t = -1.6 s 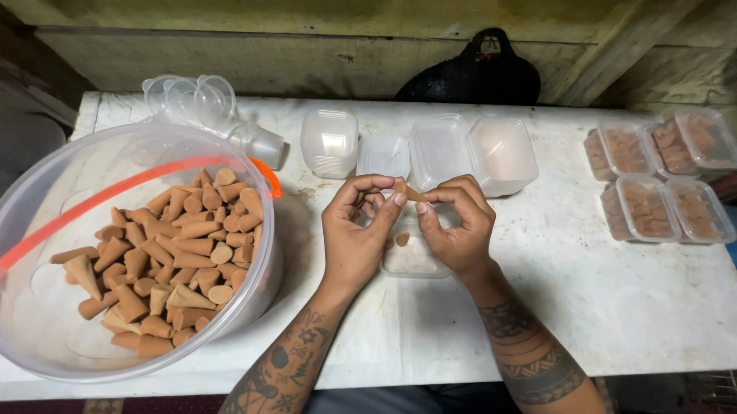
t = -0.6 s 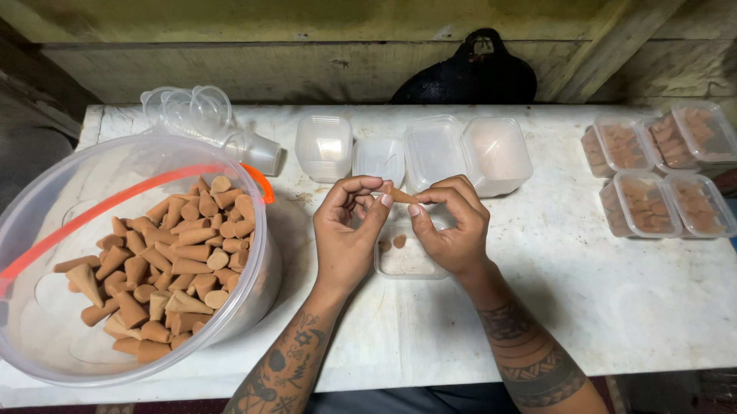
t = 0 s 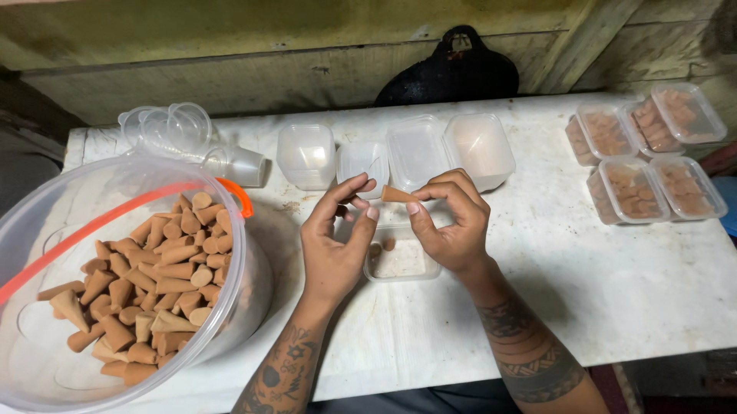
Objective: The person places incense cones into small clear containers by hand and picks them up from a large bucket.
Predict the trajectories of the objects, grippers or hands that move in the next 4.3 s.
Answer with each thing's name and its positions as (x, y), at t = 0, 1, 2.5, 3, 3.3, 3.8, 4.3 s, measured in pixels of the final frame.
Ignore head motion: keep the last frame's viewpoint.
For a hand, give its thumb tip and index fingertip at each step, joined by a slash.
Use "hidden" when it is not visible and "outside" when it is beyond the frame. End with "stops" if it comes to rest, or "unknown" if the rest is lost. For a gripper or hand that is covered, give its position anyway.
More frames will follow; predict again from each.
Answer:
left hand: (374, 209)/(364, 176) (370, 198)/(378, 192) (370, 199)/(378, 191) (375, 202)/(383, 191) (377, 204)/(382, 192) (376, 203)/(381, 190) (386, 217)/(386, 196)

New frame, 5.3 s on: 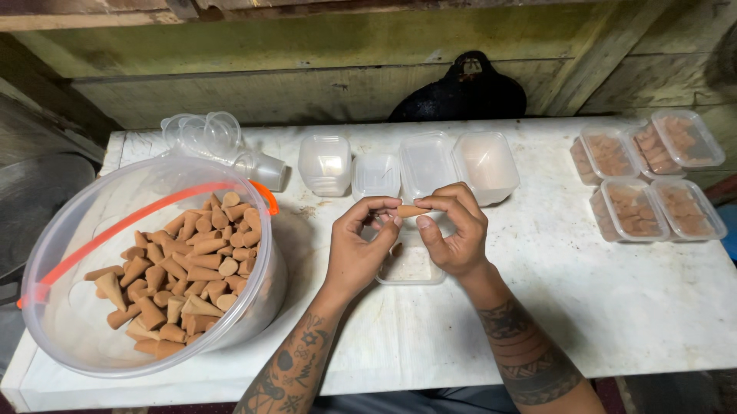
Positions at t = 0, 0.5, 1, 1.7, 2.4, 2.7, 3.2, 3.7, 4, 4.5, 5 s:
right hand: (422, 215)/(417, 204) (423, 219)/(414, 204) (431, 225)/(415, 204) (433, 225)/(415, 203) (429, 225)/(414, 203) (427, 216)/(417, 199) (424, 218)/(414, 201) (422, 217)/(412, 202) stops

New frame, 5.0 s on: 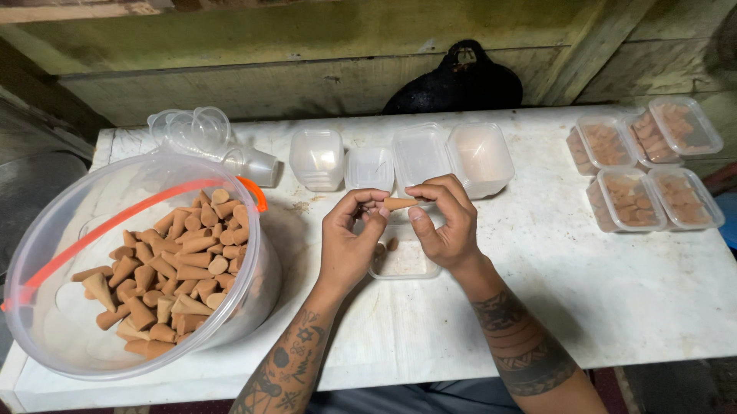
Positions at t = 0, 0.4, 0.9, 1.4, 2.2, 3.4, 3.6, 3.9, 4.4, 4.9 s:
right hand: (412, 207)/(408, 192) (411, 208)/(406, 198) (411, 207)/(403, 199) (412, 207)/(403, 200) (416, 203)/(411, 207) (422, 202)/(411, 195) stops

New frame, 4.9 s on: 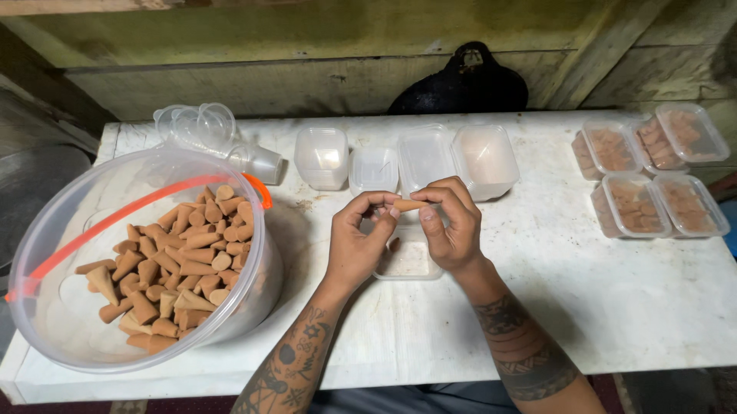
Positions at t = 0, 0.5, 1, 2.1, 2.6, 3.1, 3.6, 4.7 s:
brown incense cone: (409, 205) (408, 205) (411, 204) (409, 202) (414, 211) (410, 225) (405, 220) (420, 204)
left hand: (395, 212)/(398, 201) (394, 212)/(398, 202) (394, 214)/(390, 189) (403, 215)/(399, 204) (412, 225)/(405, 210) (417, 244)/(412, 205) (417, 237)/(399, 200) (394, 210)/(385, 187)
right hand: (426, 205)/(413, 197) (426, 205)/(415, 195) (426, 201)/(419, 200) (416, 210)/(416, 201) (417, 209)/(415, 211) (409, 228)/(415, 226) (424, 204)/(403, 209) (409, 210)/(422, 198)

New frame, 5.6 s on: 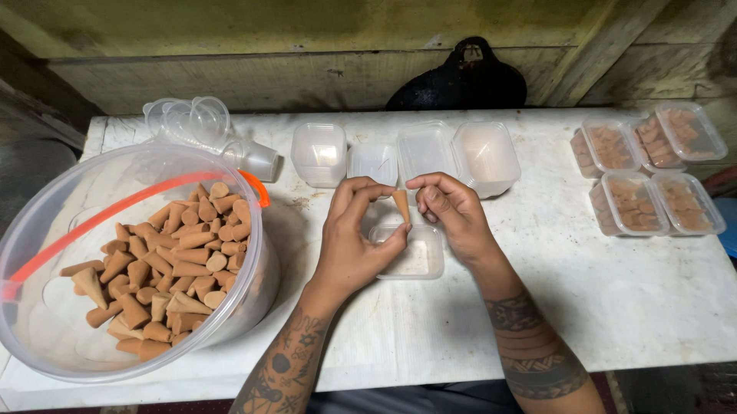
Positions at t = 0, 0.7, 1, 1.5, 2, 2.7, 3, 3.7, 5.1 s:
brown incense cone: (402, 205) (401, 210) (414, 205) (412, 217) (405, 217) (405, 216) (406, 220) (404, 209) (410, 202)
left hand: (405, 225)/(394, 190) (405, 226)/(398, 205) (392, 221)/(387, 177) (408, 234)/(414, 202) (403, 231)/(400, 201) (403, 227)/(407, 199) (405, 234)/(408, 198) (411, 221)/(400, 209) (402, 218)/(396, 204)
right hand: (427, 188)/(410, 185) (400, 216)/(404, 202) (409, 210)/(416, 202) (407, 225)/(411, 221) (413, 204)/(407, 200) (406, 215)/(407, 202) (406, 211)/(408, 203) (413, 201)/(407, 192) (426, 189)/(425, 192)

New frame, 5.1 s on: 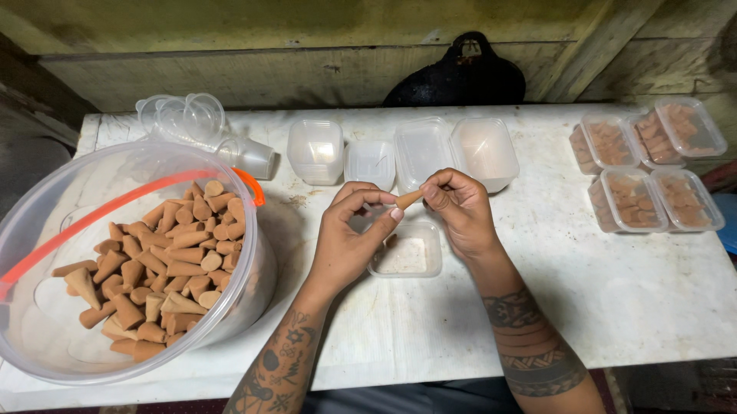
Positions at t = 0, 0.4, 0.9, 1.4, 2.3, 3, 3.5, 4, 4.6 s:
brown incense cone: (408, 199) (401, 197) (401, 199) (403, 202) (402, 240) (401, 239) stops
left hand: (400, 215)/(394, 202) (397, 212)/(386, 198) (394, 212)/(388, 198) (393, 213)/(391, 198) (382, 249)/(385, 235) (383, 249)/(387, 235) (376, 212)/(376, 209) (399, 235)/(396, 236) (60, 245)/(56, 252)
right hand: (424, 186)/(423, 189) (431, 182)/(420, 175) (422, 190)/(416, 181) (418, 191)/(418, 189) (413, 243)/(410, 240) (408, 239)/(403, 231) (422, 195)/(419, 191) (424, 212)/(418, 205) (156, 214)/(177, 219)

